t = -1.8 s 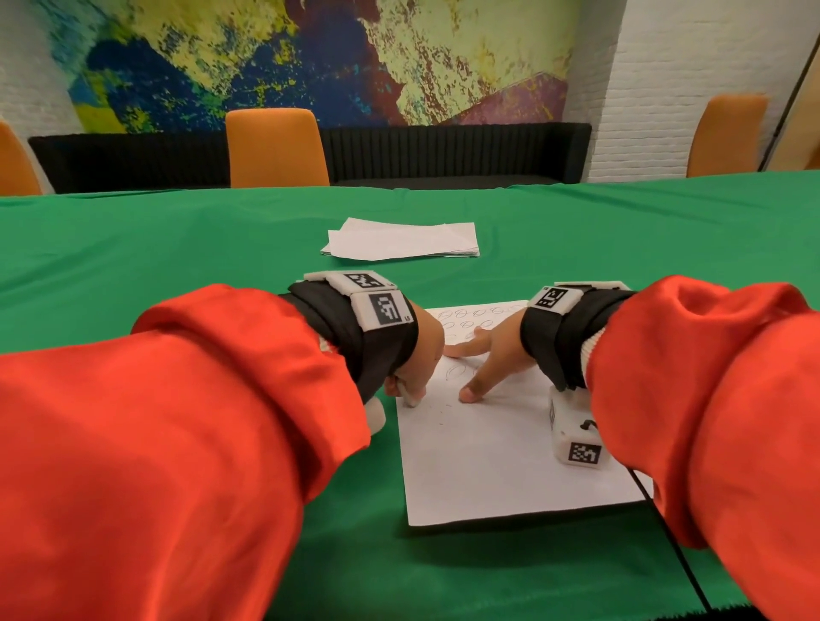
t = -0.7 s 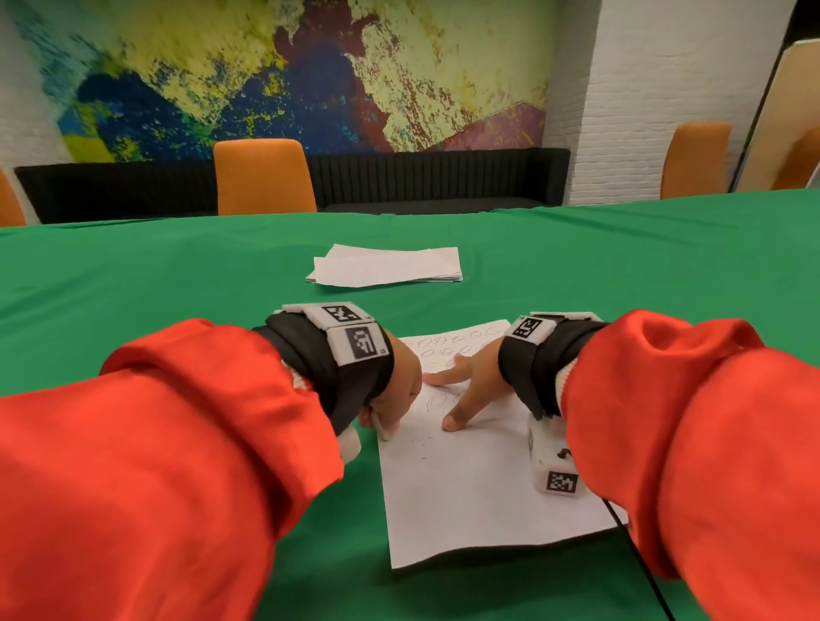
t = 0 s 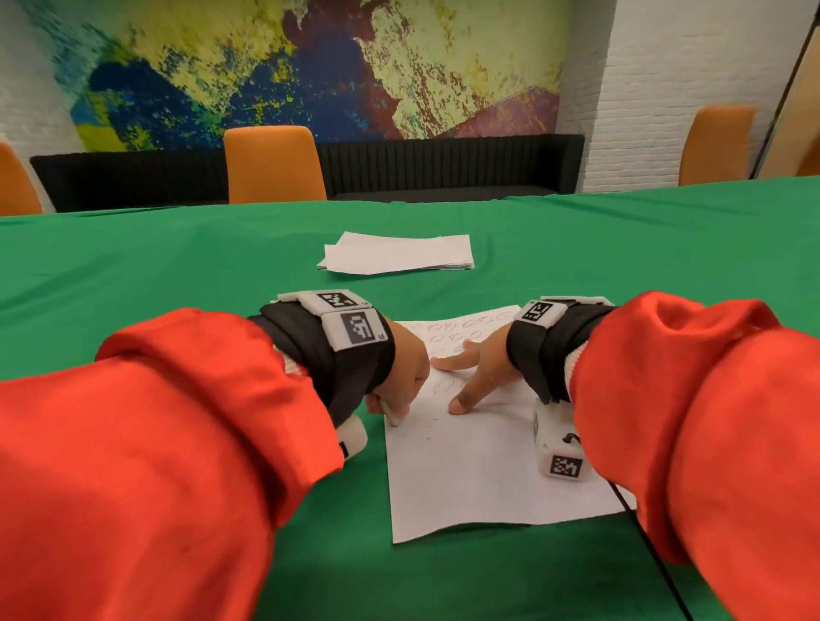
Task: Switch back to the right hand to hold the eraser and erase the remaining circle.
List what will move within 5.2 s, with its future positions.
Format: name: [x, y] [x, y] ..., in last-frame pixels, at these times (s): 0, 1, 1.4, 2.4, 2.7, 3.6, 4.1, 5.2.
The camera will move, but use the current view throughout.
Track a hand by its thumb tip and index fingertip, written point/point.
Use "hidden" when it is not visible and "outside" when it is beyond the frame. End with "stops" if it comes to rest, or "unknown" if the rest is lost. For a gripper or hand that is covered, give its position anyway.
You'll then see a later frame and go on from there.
small white eraser: [391, 416] [406, 407] [403, 403] [410, 399] [403, 412] [402, 404] stops
left hand: [401, 409]/[402, 402] [419, 396]/[416, 394] [416, 392]/[413, 393] [422, 384]/[415, 381] [414, 405]/[413, 401] [416, 396]/[409, 388] [417, 400]/[408, 392] [409, 401]/[407, 391]
right hand: [448, 408]/[434, 356] [465, 405]/[452, 349] stops

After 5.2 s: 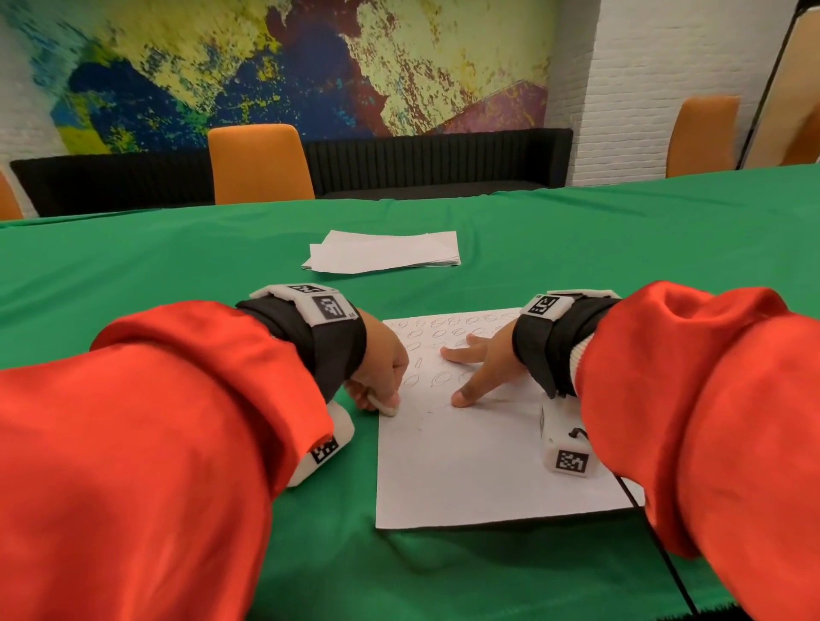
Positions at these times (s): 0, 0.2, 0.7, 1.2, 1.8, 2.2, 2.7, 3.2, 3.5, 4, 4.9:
small white eraser: [382, 406] [379, 404] [395, 396] [369, 396] hidden hidden hidden hidden hidden hidden hidden
left hand: [392, 401]/[388, 391] [389, 396]/[388, 386] [408, 393]/[400, 378] [376, 393]/[374, 384] [474, 483]/[442, 397] [514, 437]/[470, 382] [471, 411]/[418, 361] [469, 423]/[403, 382] [476, 481]/[409, 410] [462, 495]/[401, 416] [488, 432]/[440, 369]
right hand: [450, 402]/[442, 348] [454, 393]/[444, 348] [483, 360]/[444, 346] [486, 360]/[444, 348] [488, 362]/[449, 345] [484, 368]/[448, 346] [481, 365]/[452, 344] [474, 365]/[445, 344] [479, 366]/[448, 345] stops

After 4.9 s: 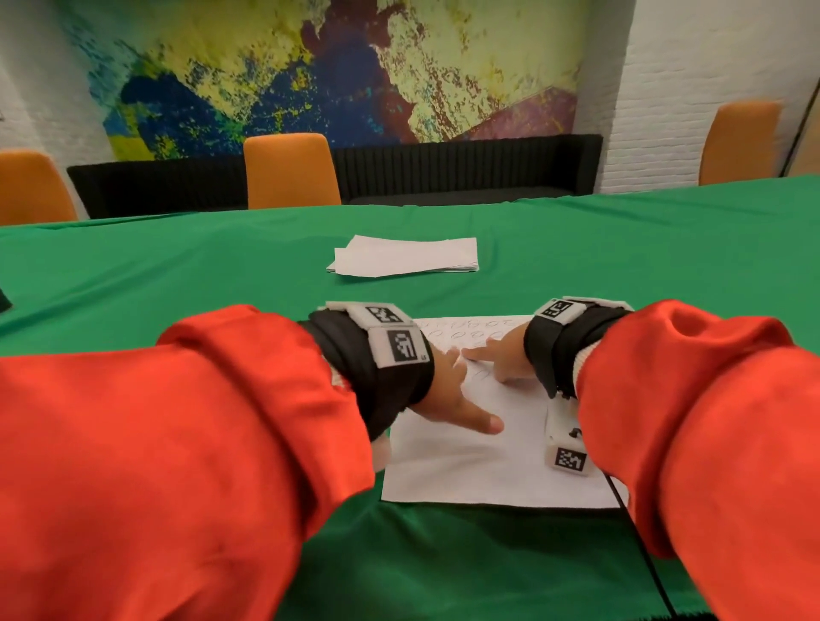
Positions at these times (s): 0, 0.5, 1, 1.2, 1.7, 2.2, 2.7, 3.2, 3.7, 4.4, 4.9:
small white eraser: hidden [345, 389] [341, 393] [343, 385] [457, 306] [501, 318] [478, 378] [463, 391] [467, 374] [463, 410] [475, 394]
left hand: [499, 428]/[457, 368] [393, 381]/[380, 355] [358, 396]/[354, 382] [357, 382]/[372, 366] [469, 313]/[469, 261] [453, 393]/[453, 338] [442, 438]/[445, 355] [453, 433]/[459, 356] stops
right hand: [498, 368]/[465, 346] [503, 366]/[464, 346] [482, 355]/[456, 340] [478, 348]/[458, 344] [458, 337]/[452, 318] [501, 322]/[491, 332] [460, 383]/[485, 374] [451, 392]/[481, 377] [454, 376]/[484, 364] [451, 409]/[479, 397] [461, 400]/[492, 385]

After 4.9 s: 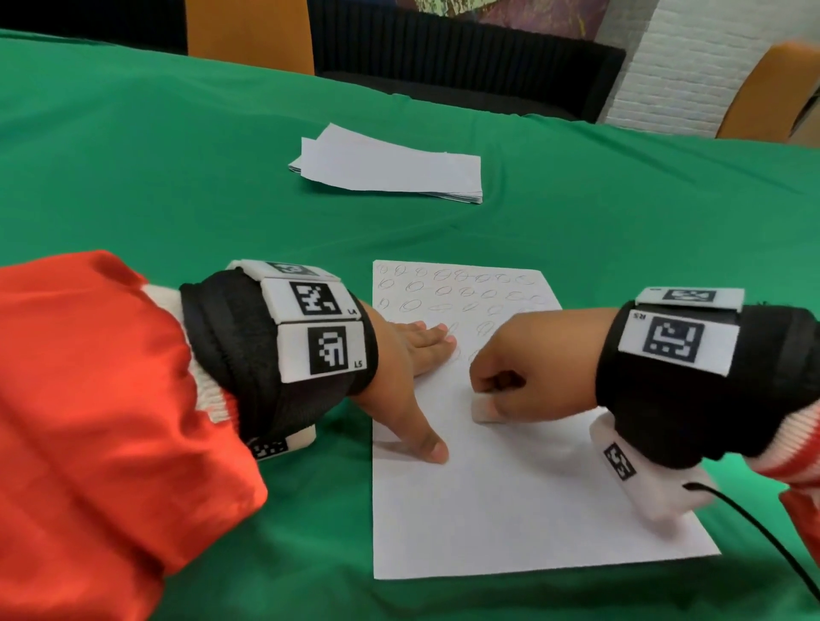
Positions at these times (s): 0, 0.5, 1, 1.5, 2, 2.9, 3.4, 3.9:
small white eraser: [484, 407] [482, 446] [497, 402] [526, 343] [561, 352] [500, 348] [491, 371] [503, 343]
left hand: [448, 449]/[454, 329] [447, 449]/[454, 328] [447, 449]/[457, 330] [446, 448]/[460, 332] [485, 389]/[491, 307] [485, 415]/[462, 296] [488, 411]/[463, 294] [481, 414]/[469, 305]
right hand: [460, 404]/[507, 394] [460, 438]/[506, 423] [480, 394]/[523, 384] [507, 338]/[545, 344] [538, 346]/[562, 348] [487, 342]/[503, 345] [479, 364]/[498, 366] [492, 336]/[509, 340]

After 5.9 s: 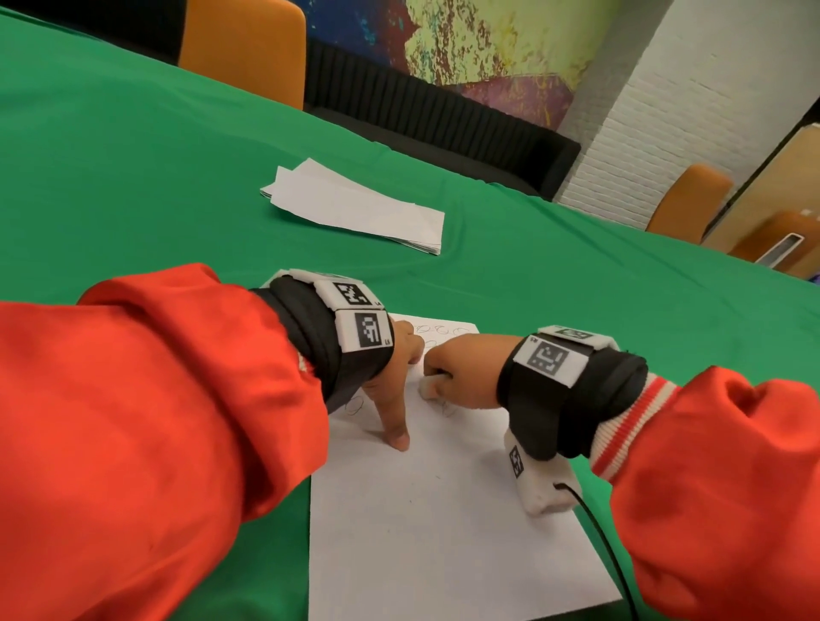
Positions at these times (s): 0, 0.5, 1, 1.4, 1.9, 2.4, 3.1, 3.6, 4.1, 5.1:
small white eraser: [429, 387] [419, 412] [438, 394] [427, 408] [457, 389] [445, 397] [444, 408] [463, 390] [450, 397] [457, 399]
right hand: [417, 381]/[429, 384] [409, 403]/[418, 405] [423, 389]/[435, 393] [416, 399]/[428, 405] [441, 385]/[457, 387] [433, 391]/[451, 395] [431, 406]/[449, 409] [449, 388]/[465, 390] [435, 395]/[449, 396] [445, 401]/[455, 396]

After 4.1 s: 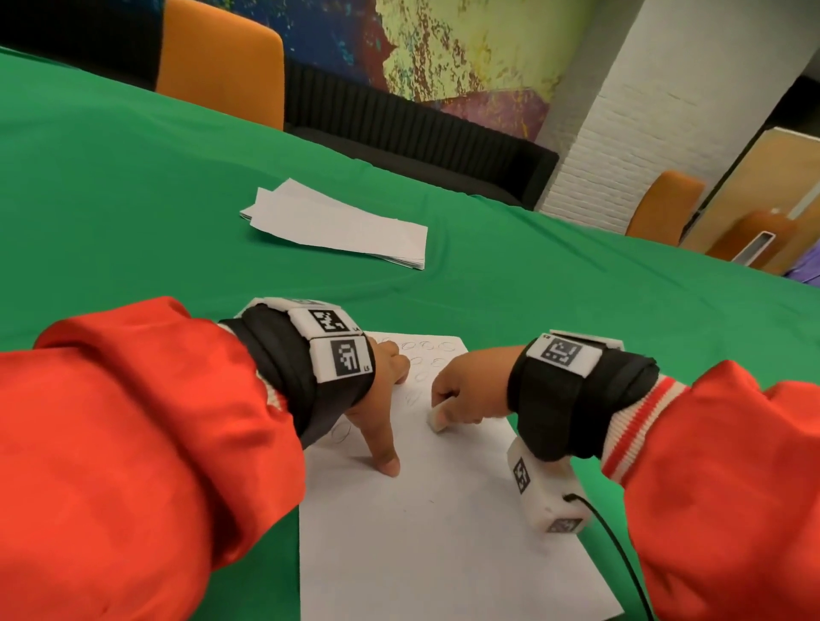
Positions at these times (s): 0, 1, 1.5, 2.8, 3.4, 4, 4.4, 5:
small white eraser: [438, 417] [445, 419] [435, 437] [443, 435] [449, 425] [457, 417] [457, 431] [464, 425]
right hand: [423, 416]/[437, 416] [433, 421]/[442, 415] [427, 438]/[434, 433] [436, 433]/[451, 431] [443, 426]/[455, 422] [450, 418]/[460, 413] [446, 430]/[457, 428] [456, 424]/[465, 421]

